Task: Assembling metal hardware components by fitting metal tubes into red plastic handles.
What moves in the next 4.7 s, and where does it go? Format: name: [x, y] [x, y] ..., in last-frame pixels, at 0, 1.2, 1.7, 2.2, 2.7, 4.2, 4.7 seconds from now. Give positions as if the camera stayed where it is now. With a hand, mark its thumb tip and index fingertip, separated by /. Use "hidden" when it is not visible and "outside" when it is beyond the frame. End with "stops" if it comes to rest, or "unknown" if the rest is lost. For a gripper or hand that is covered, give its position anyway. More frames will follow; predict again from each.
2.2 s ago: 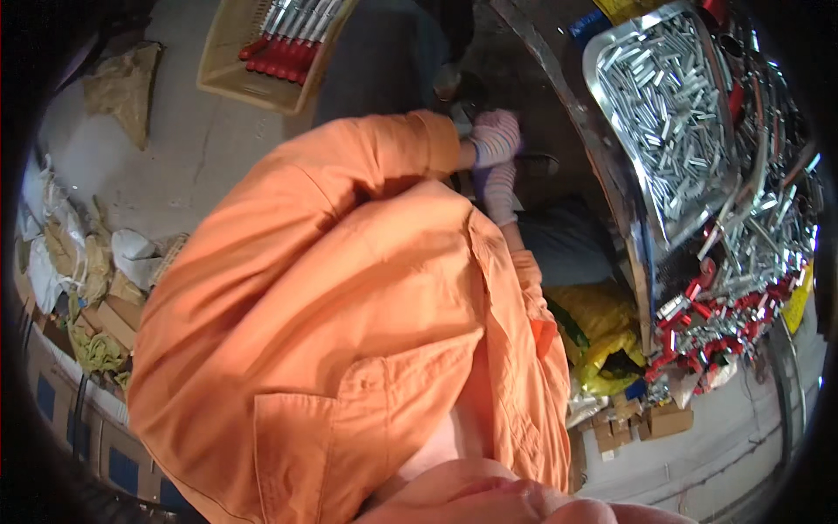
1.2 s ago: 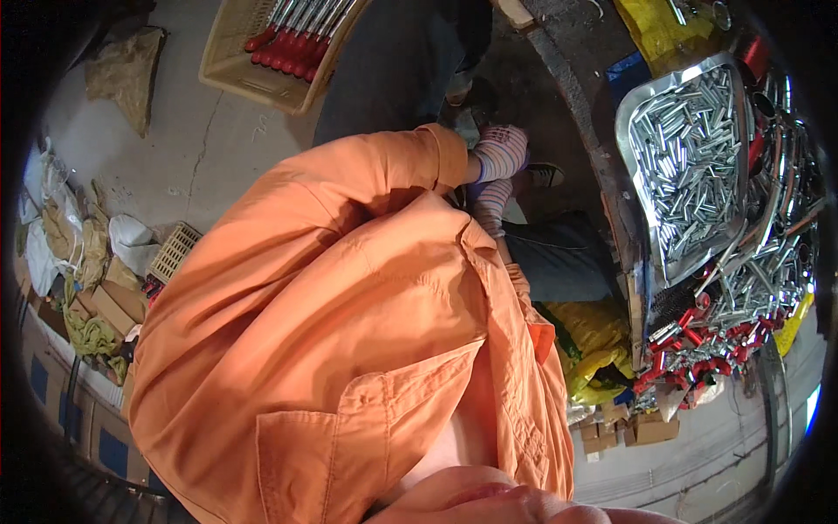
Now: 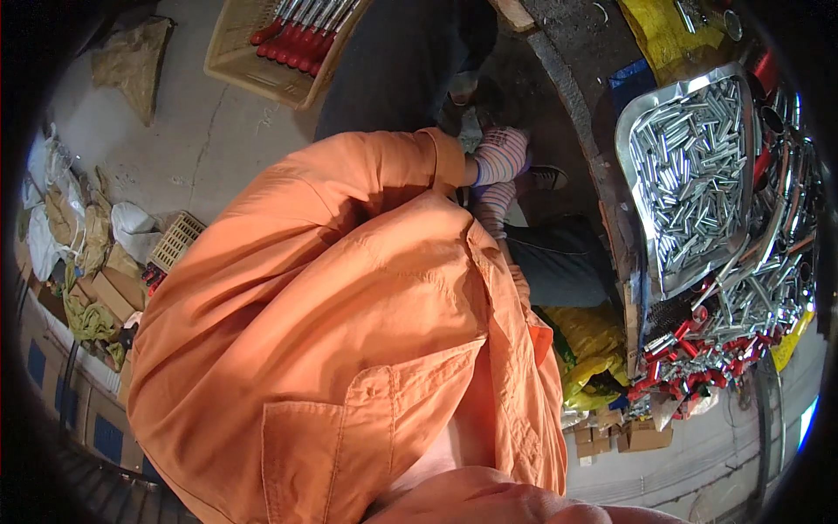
left hand: [526, 150]/[520, 142] [528, 160]/[519, 156] [510, 140]/[501, 136] [505, 136]/[498, 132] [493, 118]/[486, 116] [508, 128]/[501, 126] [511, 131]/[505, 125]
right hand: [476, 175]/[489, 171] [515, 137]/[502, 135] [498, 183]/[501, 178] [461, 145]/[469, 138] [472, 151]/[484, 140] [477, 134]/[470, 124] [484, 148]/[481, 132]

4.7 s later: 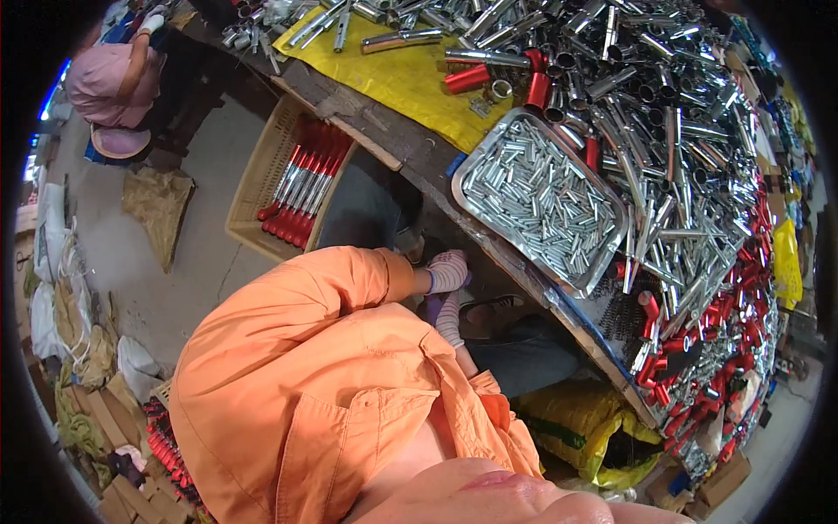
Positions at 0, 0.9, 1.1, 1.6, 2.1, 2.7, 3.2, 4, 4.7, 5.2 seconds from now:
red plastic pistol-grip handle: hidden hidden hidden hidden hidden [490, 336] [561, 351] [562, 323] [650, 203] [605, 228]
red cylindrical sleeve: hidden hidden hidden hidden hidden [451, 301] [487, 298] [481, 281] [507, 154] [547, 161]
wide chrome outer tube: hidden hidden hidden hidden hidden [428, 269] [462, 249] [447, 241] [449, 141] [498, 174]
slotted steel inner tube: hidden hidden hidden hidden hidden [377, 220] [379, 187] [376, 163] [374, 145] [420, 213]
left hand: [459, 268]/[455, 265] [477, 277]/[472, 272] [448, 268]/[444, 267] [463, 259]/[457, 258] [461, 263]/[455, 267] [435, 266]/[432, 261] [461, 236]/[453, 220] [432, 234]/[434, 222] [460, 175]/[439, 170] [516, 211]/[496, 208]
right hand: [443, 287]/[438, 276] [436, 293]/[438, 286] [428, 297]/[437, 286] [439, 289]/[457, 276] [445, 285]/[453, 277] [486, 357]/[477, 344] [584, 363]/[627, 320] [606, 301]/[633, 261] [628, 212]/[626, 179] [589, 148]/[584, 144]

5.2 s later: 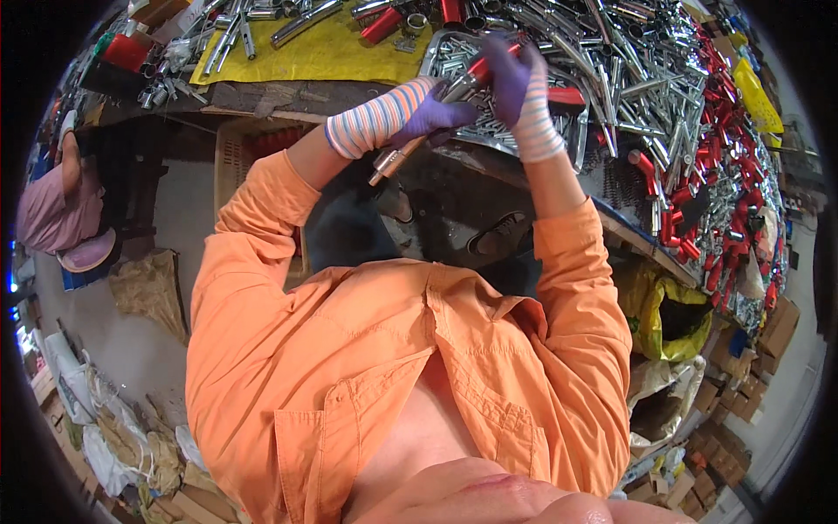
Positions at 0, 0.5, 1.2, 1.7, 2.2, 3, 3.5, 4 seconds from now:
red cylindrical sleeve: [488, 63] [526, 43] stops
wide chrome outer tube: [449, 96] [469, 107] [493, 83] [484, 87] [489, 89] [465, 99] [468, 56] [507, 39]
slotted steel inner tube: [393, 160] [413, 178] [445, 108] [442, 139] [427, 153] [413, 167] [493, 113] [496, 87]
left hand: [480, 118]/[460, 124] [480, 137]/[473, 143] [459, 121]/[453, 87] [476, 96]/[470, 123] [457, 99]/[472, 128] [437, 113]/[448, 139] [477, 70]/[495, 70] [508, 53]/[516, 43]
right hand: [522, 42]/[517, 41] [508, 74]/[503, 62] [549, 61]/[527, 47] [519, 49]/[499, 41] [527, 70]/[512, 61] [568, 21]/[563, 20] [509, 111]/[479, 113] [524, 99]/[497, 88]

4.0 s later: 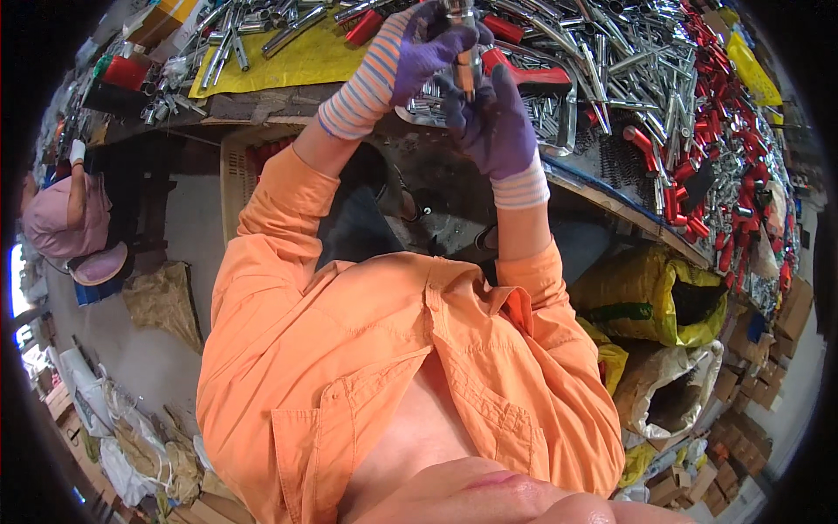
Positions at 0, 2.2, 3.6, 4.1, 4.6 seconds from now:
wide chrome outer tube: [460, 20] [378, 56] stops
slotted steel inner tube: [465, 71] [473, 71] [399, 70] [410, 102] [427, 116]
left hand: [470, 36]/[477, 25] [471, 61]/[481, 51] [378, 87]/[385, 65] [391, 121]/[395, 134] [408, 139]/[423, 152]
right hand: [495, 78]/[467, 72] [477, 44]/[461, 28] [464, 45]/[455, 43] [445, 92]/[446, 69] [452, 96]/[444, 61]

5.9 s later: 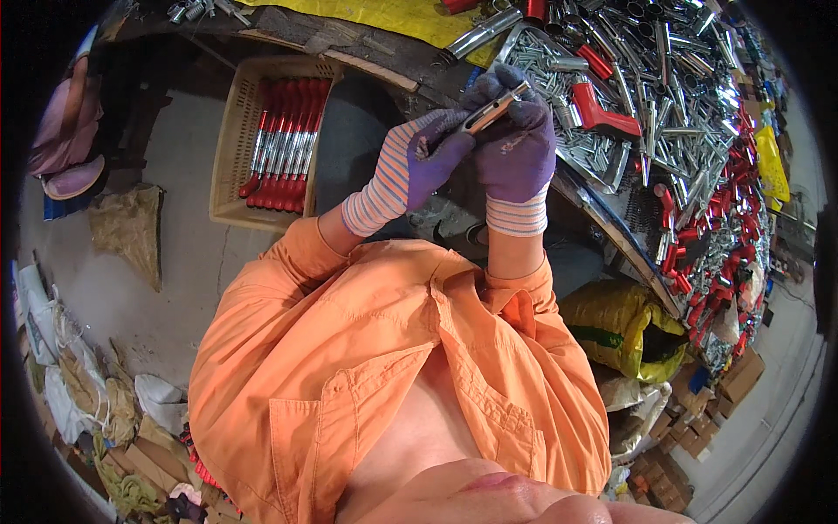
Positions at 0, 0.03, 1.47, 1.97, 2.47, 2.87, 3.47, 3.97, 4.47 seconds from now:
wide chrome outer tube: [481, 34] [481, 34] [481, 34] [481, 34] [484, 32] [446, 20] [446, 20] [497, 33] [479, 46]
slotted steel inner tube: [486, 115] [485, 116] [490, 139] outside hidden hidden hidden hidden hidden
stepped steel rod: hidden hidden hidden hidden hidden hidden hidden [641, 102] [625, 89]
left hand: [468, 141]/[474, 127] [467, 141]/[473, 127] [458, 157]/[475, 157] [317, 1]/outside [462, 59]/[450, 29] [384, 29]/[370, 15] [373, 47]/[378, 34] [381, 21]/[379, 1] [541, 118]/[553, 73]
right hand: [509, 109]/[498, 71] [510, 108]/[499, 70] [538, 133]/[526, 105] [475, 150]/[469, 130] [460, 202]/[464, 183] [494, 207]/[495, 189] [498, 160]/[506, 130] [460, 65]/[462, 47] [624, 112]/[635, 103]

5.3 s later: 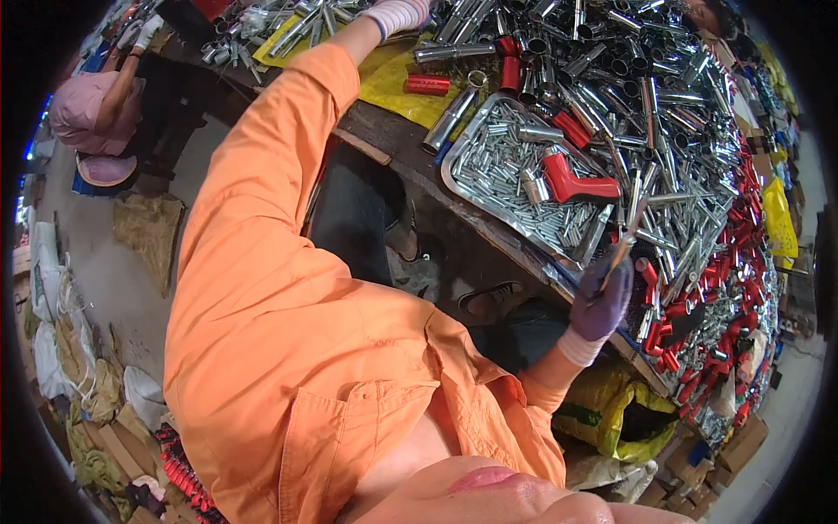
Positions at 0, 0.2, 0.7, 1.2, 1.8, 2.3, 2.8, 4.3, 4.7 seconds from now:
stepped steel rod: [625, 245] [590, 245] [548, 241] [560, 290] [522, 293] [488, 316] [474, 296] hidden hidden
slotted steel inner tube: hidden hidden hidden [438, 56] [463, 277] [461, 297] [455, 287] [475, 261] [486, 276]
left hand: outside [433, 30]/[433, 21] [435, 15]/[429, 9] [452, 33]/[444, 28] [474, 297]/[494, 279] [467, 316]/[492, 285] [469, 302]/[501, 232] [453, 273]/[471, 243] [464, 274]/[488, 272]
right hand: [604, 266]/[611, 251] [572, 276]/[577, 268] [555, 269]/[550, 250] [556, 303]/[548, 269] [556, 295]/[568, 260] [531, 290]/[522, 271] [506, 287]/[514, 255] [523, 271]/[514, 259] [545, 269]/[530, 275]

